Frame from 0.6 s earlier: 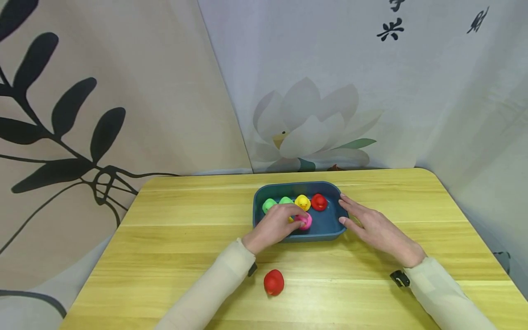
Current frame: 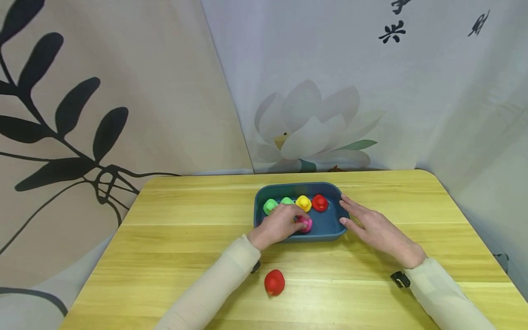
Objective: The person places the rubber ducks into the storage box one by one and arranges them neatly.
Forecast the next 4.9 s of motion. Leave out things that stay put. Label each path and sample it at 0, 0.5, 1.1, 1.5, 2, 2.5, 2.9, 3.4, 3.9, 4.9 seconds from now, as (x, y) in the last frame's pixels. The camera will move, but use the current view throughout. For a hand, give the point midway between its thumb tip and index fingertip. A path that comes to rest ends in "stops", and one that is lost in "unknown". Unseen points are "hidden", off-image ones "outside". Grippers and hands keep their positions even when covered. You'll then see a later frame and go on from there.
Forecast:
left hand: (300, 224) (302, 224) (305, 217) (299, 222) (289, 236) (283, 248) (278, 256) (274, 265) (273, 272) (271, 287)

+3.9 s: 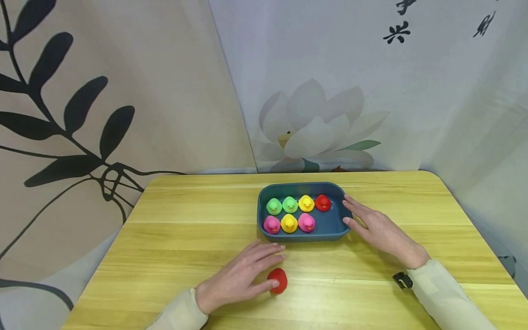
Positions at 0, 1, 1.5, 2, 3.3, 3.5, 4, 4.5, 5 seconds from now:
red rubber duck: (277, 281) (278, 281) (280, 279) (289, 268) (316, 235) (319, 231) (323, 224) (326, 219) (326, 220)
left hand: (276, 270) (273, 285) (275, 284) (284, 274) (310, 240) (314, 236) (321, 224) (323, 219) (324, 218)

